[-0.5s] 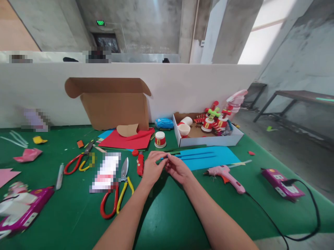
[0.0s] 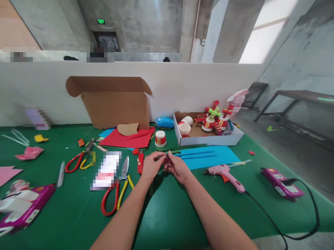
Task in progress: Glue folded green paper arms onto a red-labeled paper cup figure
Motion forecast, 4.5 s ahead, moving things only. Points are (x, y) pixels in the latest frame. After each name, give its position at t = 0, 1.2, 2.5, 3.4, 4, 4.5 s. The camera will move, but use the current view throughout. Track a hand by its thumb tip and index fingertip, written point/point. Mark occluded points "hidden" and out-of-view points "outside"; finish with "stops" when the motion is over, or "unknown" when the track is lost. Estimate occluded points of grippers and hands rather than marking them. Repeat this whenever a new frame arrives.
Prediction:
folded green and blue paper arm: (167, 156) (165, 156) (166, 156) (171, 152) stops
large scissors with red and yellow handles: (120, 182) (120, 182) (120, 182) (139, 172) (158, 173) (160, 172)
left hand: (165, 156)/(167, 155) (166, 159)/(168, 155) (165, 159)/(163, 149) (140, 179)/(137, 166) (153, 185)/(158, 167) (154, 185)/(160, 166)
right hand: (166, 150)/(163, 158) (184, 143)/(180, 152) (168, 155)/(166, 151) (173, 150)/(171, 149) stops

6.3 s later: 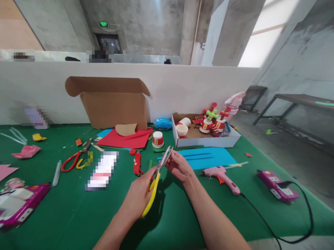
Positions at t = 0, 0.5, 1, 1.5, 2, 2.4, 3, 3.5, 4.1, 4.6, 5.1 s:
folded green and blue paper arm: (170, 152) (170, 153) (170, 153) (170, 153) (171, 150) (170, 151) (166, 151) (164, 154) (169, 159) hidden hidden
large scissors with red and yellow handles: (156, 174) (156, 174) (157, 175) (157, 175) (127, 182) (122, 175) (118, 177) stops
left hand: (154, 184)/(161, 168) (155, 185)/(161, 170) (155, 186)/(161, 171) (157, 184)/(160, 173) (123, 189)/(123, 180) (123, 179)/(120, 177) (165, 151)/(164, 148) (166, 155)/(166, 151) (167, 159)/(170, 159) (170, 162)/(174, 160) (170, 162)/(174, 161)
right hand: (170, 153)/(169, 154) (170, 153)/(168, 154) (170, 153)/(168, 153) (170, 152)/(168, 152) (170, 148)/(171, 147) (170, 150)/(170, 148) (167, 151)/(168, 149) (164, 155)/(164, 153) (161, 154)/(160, 156) (169, 150)/(163, 162) (169, 150)/(164, 163)

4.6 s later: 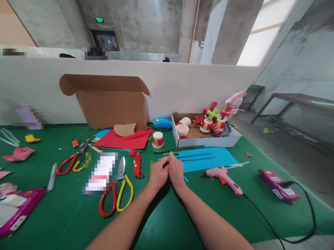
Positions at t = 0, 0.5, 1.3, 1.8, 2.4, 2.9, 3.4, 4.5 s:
folded green and blue paper arm: hidden hidden hidden (170, 159) (168, 152) (164, 154) stops
left hand: (171, 163)/(176, 161) (171, 164)/(176, 162) (171, 164)/(176, 161) (171, 159)/(174, 157) (164, 155)/(167, 151) (164, 157)/(164, 151) (163, 154)/(163, 149) (165, 156)/(163, 151)
right hand: (170, 151)/(164, 164) (171, 151)/(165, 165) (171, 151)/(165, 165) (174, 148)/(164, 153) (168, 152)/(166, 152) (166, 155)/(165, 153) stops

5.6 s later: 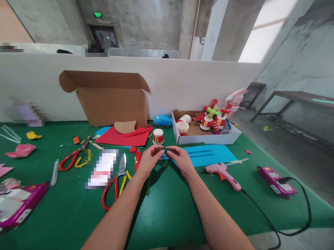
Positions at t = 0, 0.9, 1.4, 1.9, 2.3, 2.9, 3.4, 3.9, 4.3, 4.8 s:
folded green and blue paper arm: (165, 151) (165, 151) (165, 151) (152, 140) (159, 131) (152, 136) (153, 132) (153, 134) (154, 136) (155, 139)
red-labeled paper cup: (158, 137) (158, 137) (158, 137) (158, 137) (158, 137) (158, 137) (158, 137) (158, 137) (167, 132) (170, 173)
left hand: (164, 151)/(164, 147) (166, 154)/(165, 150) (164, 151)/(163, 149) (152, 140)/(150, 138) (160, 131)/(156, 130) (149, 135)/(148, 135) (150, 134)/(151, 134) (165, 131)/(164, 128) (169, 131)/(167, 122) (174, 173)/(171, 152)
right hand: (166, 152)/(165, 148) (165, 152)/(165, 150) (166, 151)/(166, 147) (148, 168)/(150, 175) (149, 165)/(151, 172) (152, 162)/(155, 171) (152, 164)/(154, 172) (153, 163)/(150, 166) (153, 163)/(152, 168) (186, 146)/(181, 148)

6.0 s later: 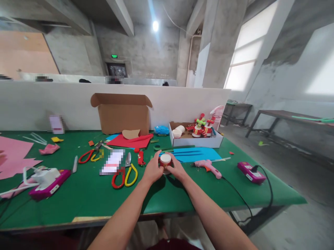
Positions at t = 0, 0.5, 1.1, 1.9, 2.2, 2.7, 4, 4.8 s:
left hand: (161, 167)/(162, 151) (155, 166)/(158, 152) (154, 164)/(157, 151) (153, 150)/(158, 146) (157, 156)/(162, 152) (155, 155)/(160, 153) (153, 154)/(157, 154) (155, 152)/(157, 154)
right hand: (167, 168)/(164, 153) (170, 156)/(165, 153) (175, 151)/(167, 156) (172, 151)/(170, 152) (170, 152)/(168, 154) (173, 149)/(171, 151) (169, 154)/(168, 156) (172, 150)/(170, 153)

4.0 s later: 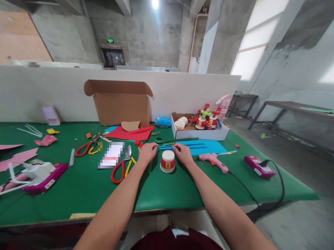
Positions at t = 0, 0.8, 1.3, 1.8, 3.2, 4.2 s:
folded green and blue paper arm: (156, 133) (156, 133) (156, 133) (156, 133) (161, 140) (162, 143)
left hand: (155, 147)/(159, 146) (157, 145)/(159, 146) (154, 145)/(158, 145) (152, 132)/(155, 130) (161, 140)/(163, 138) (164, 143)/(167, 141)
right hand: (172, 147)/(171, 149) (175, 142)/(173, 146) (162, 168)/(159, 150) (166, 160)/(166, 143) (164, 140)/(164, 134) (165, 142)/(165, 142)

